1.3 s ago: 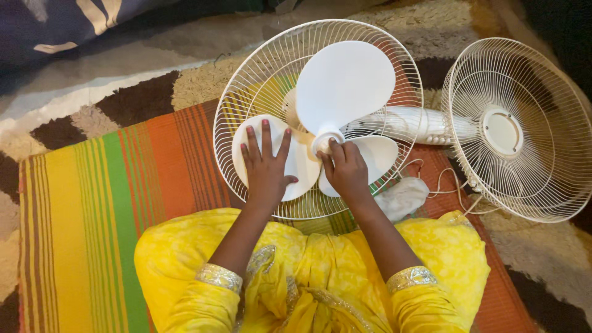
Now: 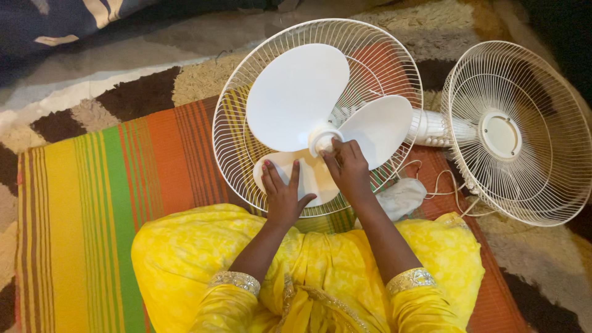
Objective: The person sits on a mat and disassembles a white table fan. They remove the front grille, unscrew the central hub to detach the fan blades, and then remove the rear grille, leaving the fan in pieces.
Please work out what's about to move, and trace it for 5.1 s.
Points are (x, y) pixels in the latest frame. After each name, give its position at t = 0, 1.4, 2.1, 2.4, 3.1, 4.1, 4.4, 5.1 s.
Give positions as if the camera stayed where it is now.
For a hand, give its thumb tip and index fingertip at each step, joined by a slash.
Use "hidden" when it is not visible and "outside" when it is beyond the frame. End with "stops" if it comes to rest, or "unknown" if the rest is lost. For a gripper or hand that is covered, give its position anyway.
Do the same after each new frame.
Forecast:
left hand: (316, 194)/(297, 162) (316, 196)/(295, 164) (308, 182)/(301, 157) (305, 185)/(299, 162) (304, 189)/(302, 167) stops
right hand: (324, 154)/(333, 141) (323, 160)/(324, 143) (326, 161)/(327, 145) (329, 157)/(336, 141) (324, 155)/(322, 142) (325, 156)/(332, 141) (320, 158)/(318, 143) (333, 148)/(341, 137)

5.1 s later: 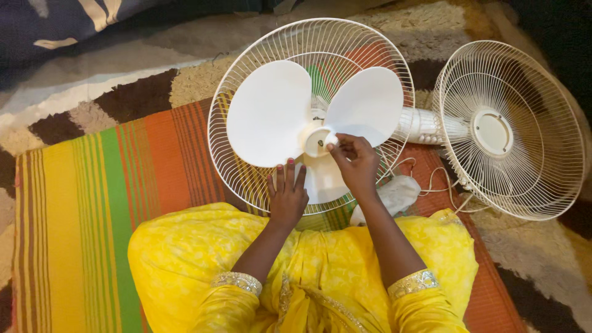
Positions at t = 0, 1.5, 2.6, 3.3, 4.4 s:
small white blade cap: (331, 141) (520, 163) stops
left hand: (303, 190)/(303, 167) (304, 188)/(300, 165) (306, 192)/(302, 168) (305, 193)/(307, 173) (302, 206)/(302, 175)
right hand: (331, 146)/(338, 136) (391, 145)/(405, 131) (345, 157)/(343, 165) (349, 144)/(351, 145) (343, 187)/(367, 164)

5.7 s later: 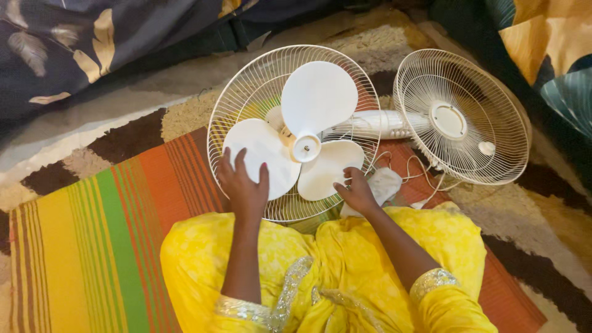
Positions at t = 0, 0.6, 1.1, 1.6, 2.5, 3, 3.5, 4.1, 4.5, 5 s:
white three-blade fan propeller: (304, 146) (304, 150) (306, 152) (325, 141) (448, 113) (450, 123) (456, 113) stops
left hand: (266, 166)/(244, 150) (249, 170)/(215, 160) (240, 170)/(218, 163) (235, 180)/(220, 146) (265, 173)/(261, 160) (238, 157)/(236, 147) (230, 148)/(223, 138) (236, 149)/(216, 134) (238, 151)/(222, 137) (234, 154)/(220, 139)
right hand: (335, 185)/(346, 172) (348, 158)/(363, 150) (358, 156)/(366, 156) (371, 158)/(372, 152) (455, 147)/(457, 145) (430, 157)/(444, 151) (304, 167)/(326, 138) (291, 152)/(308, 129) stops

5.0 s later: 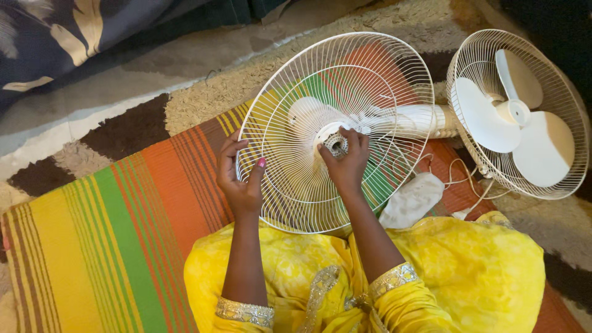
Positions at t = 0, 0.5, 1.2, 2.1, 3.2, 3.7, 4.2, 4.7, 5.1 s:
left hand: (263, 159)/(247, 143) (264, 163)/(248, 144) (276, 166)/(254, 144) (283, 160)/(256, 144) (329, 155)/(330, 141) (336, 159)/(327, 151) (338, 156)/(325, 157) (338, 155)/(325, 155) (317, 183)/(323, 152)
right hand: (321, 148)/(342, 131) (321, 150)/(341, 131) (322, 150)/(341, 131) (321, 151)/(340, 131) (328, 147)/(340, 129) (331, 155)/(337, 131) (326, 156)/(330, 132) (326, 155)/(327, 133) (324, 154)/(333, 132)

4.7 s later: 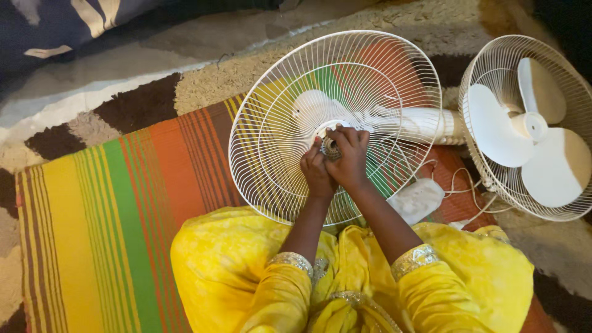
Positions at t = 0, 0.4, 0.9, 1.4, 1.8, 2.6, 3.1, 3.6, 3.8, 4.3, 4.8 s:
left hand: (338, 156)/(325, 154) (315, 181)/(323, 151) (325, 165)/(333, 140) (320, 158)/(325, 135) (322, 157)/(325, 138) (337, 162)/(319, 152) (337, 182)/(321, 155) (326, 168)/(320, 138) (327, 170)/(321, 137) (331, 169)/(322, 147) (354, 189)/(337, 160)
right hand: (326, 154)/(328, 132) (324, 153)/(335, 132) (329, 156)/(335, 130) (323, 157)/(332, 129) (325, 156)/(331, 130) (328, 157)/(317, 142) (326, 164)/(313, 146) (323, 157)/(348, 131) (324, 159)/(344, 129) (323, 157)/(342, 126) (339, 158)/(319, 139)

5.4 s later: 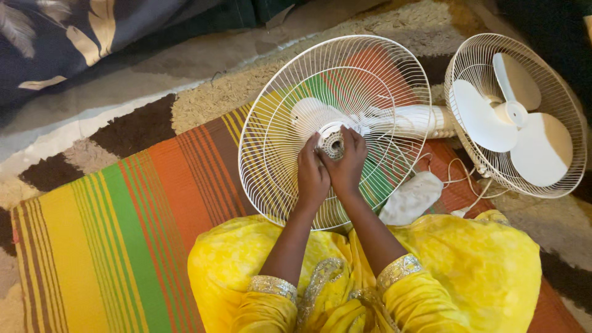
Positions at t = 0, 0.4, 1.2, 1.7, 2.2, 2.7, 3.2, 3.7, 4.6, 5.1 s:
left hand: (319, 162)/(314, 135) (324, 169)/(313, 142) (321, 165)/(314, 138) (324, 168)/(317, 143) (330, 180)/(323, 153) (323, 168)/(319, 139) (323, 170)/(318, 152) (316, 165)/(313, 144) (325, 172)/(317, 152) (322, 164)/(314, 140)
right hand: (320, 152)/(343, 127) (321, 155)/(332, 128) (321, 155)/(342, 129) (323, 157)/(338, 129) (332, 158)/(318, 145) (321, 156)/(344, 129) (329, 161)/(326, 136) (321, 156)/(351, 127) (327, 169)/(325, 138) (321, 158)/(345, 133)

